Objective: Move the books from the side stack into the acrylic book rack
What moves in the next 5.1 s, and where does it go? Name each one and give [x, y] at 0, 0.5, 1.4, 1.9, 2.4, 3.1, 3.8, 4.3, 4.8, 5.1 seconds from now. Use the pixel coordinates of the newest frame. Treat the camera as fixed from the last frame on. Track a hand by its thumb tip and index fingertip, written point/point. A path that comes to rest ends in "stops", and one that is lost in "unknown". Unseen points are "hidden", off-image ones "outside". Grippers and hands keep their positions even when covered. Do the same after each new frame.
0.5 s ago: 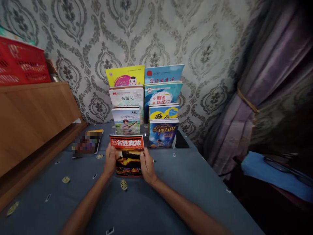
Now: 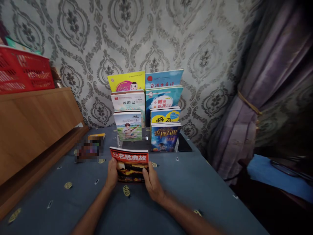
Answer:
red-titled book with temple cover: [131, 166] [131, 164] [126, 165] [125, 166] [128, 163] [131, 156] stops
right hand: [144, 170]/[141, 161] [144, 168]/[141, 159] [143, 170]/[140, 171] [143, 168]/[136, 157] [143, 168]/[138, 156] [145, 160]/[140, 159] stops

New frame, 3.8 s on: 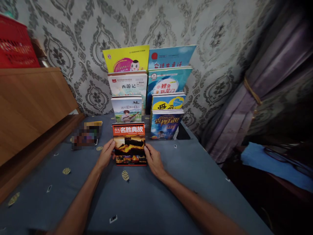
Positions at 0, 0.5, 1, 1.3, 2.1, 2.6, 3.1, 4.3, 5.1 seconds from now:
red-titled book with temple cover: [130, 144] [130, 144] [130, 145] [130, 145] [130, 137] [128, 120] [128, 122] [129, 125] [129, 125]
left hand: [116, 141]/[120, 142] [116, 141]/[119, 141] [116, 142]/[119, 142] [116, 142]/[120, 141] [117, 135]/[120, 135] [114, 119]/[116, 120] [114, 122]/[116, 121] [116, 124]/[117, 123] [117, 124]/[117, 118]
right hand: [144, 147]/[139, 146] [144, 147]/[139, 146] [144, 147]/[139, 147] [144, 147]/[139, 147] [145, 140]/[140, 140] [143, 124]/[139, 122] [142, 126]/[138, 124] [142, 132]/[140, 126] [143, 132]/[139, 127]

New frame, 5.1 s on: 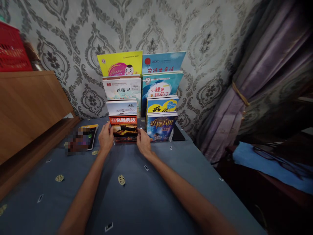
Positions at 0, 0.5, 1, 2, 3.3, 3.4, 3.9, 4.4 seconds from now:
black and orange book with lion cover: [82, 140] [82, 140] [82, 140] [82, 140] [81, 142] [81, 142] [77, 159] [95, 170]
left hand: [112, 128]/[112, 122] [112, 127]/[111, 122] [112, 127]/[111, 121] [109, 125]/[111, 123] [90, 146]/[87, 142] [88, 147]/[87, 144] [76, 171]/[85, 159] [77, 191]/[93, 175]
right hand: [139, 134]/[135, 130] [139, 134]/[136, 128] [138, 134]/[136, 125] [138, 132]/[136, 122] [128, 139]/[115, 130] [120, 152]/[106, 146] [125, 178]/[119, 178] [127, 174]/[118, 172]

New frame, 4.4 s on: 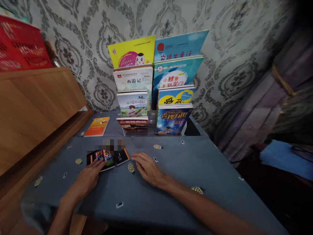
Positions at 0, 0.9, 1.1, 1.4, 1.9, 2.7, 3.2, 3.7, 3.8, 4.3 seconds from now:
black and orange book with lion cover: [108, 157] [138, 158] stops
left hand: [94, 173]/[106, 162] [132, 160]/[137, 153] [134, 154]/[138, 148] [133, 151]/[138, 147] [134, 151]/[139, 147] [137, 152]/[141, 148] [149, 158]/[157, 155] [153, 174]/[164, 174] [153, 175]/[163, 174] [130, 152]/[133, 147]
right hand: [136, 163]/[129, 161] [138, 159]/[133, 150] [138, 159]/[134, 147] [137, 159]/[136, 147] [148, 155]/[147, 144] [156, 147]/[150, 142] [156, 147]/[150, 143] [155, 147]/[150, 143] [155, 148]/[150, 144] [153, 153]/[148, 145]

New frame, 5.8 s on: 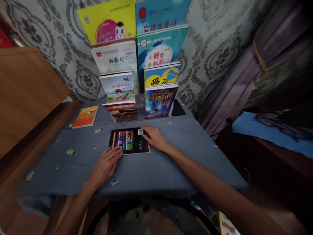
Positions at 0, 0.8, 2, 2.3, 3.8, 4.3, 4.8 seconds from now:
black and orange book with lion cover: [129, 141] [129, 141] [135, 170] [133, 168] [134, 150] [133, 154] [131, 153]
left hand: [116, 159]/[126, 153] [144, 158]/[147, 147] [136, 190]/[146, 172] [130, 183]/[145, 173] [153, 139]/[150, 129] [113, 147]/[110, 142] [120, 142]/[119, 138]
right hand: [144, 135]/[139, 129] [143, 135]/[138, 129] [136, 143]/[132, 142] [134, 144]/[131, 146] unknown

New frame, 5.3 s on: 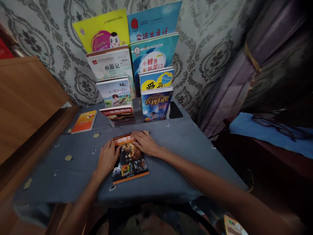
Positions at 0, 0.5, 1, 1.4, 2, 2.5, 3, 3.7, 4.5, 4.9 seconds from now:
black and orange book with lion cover: [130, 157] [127, 156] [127, 155] [123, 156] [117, 154] [117, 154] [116, 157] [130, 149] stops
left hand: [118, 147]/[117, 143] [118, 144]/[120, 139] [134, 156]/[137, 148] [138, 157]/[135, 148] [133, 151]/[130, 150] [131, 149]/[129, 151] [120, 153]/[118, 146] [116, 142]/[118, 137] [123, 174]/[129, 168] [143, 170]/[148, 162]
right hand: [133, 142]/[129, 137] [139, 137]/[133, 135] [139, 138]/[132, 135] [138, 137]/[133, 135] [139, 134]/[134, 135] [141, 131]/[136, 131] [136, 140]/[134, 141] [135, 138]/[133, 134] [135, 138]/[132, 134] [135, 134]/[133, 133]

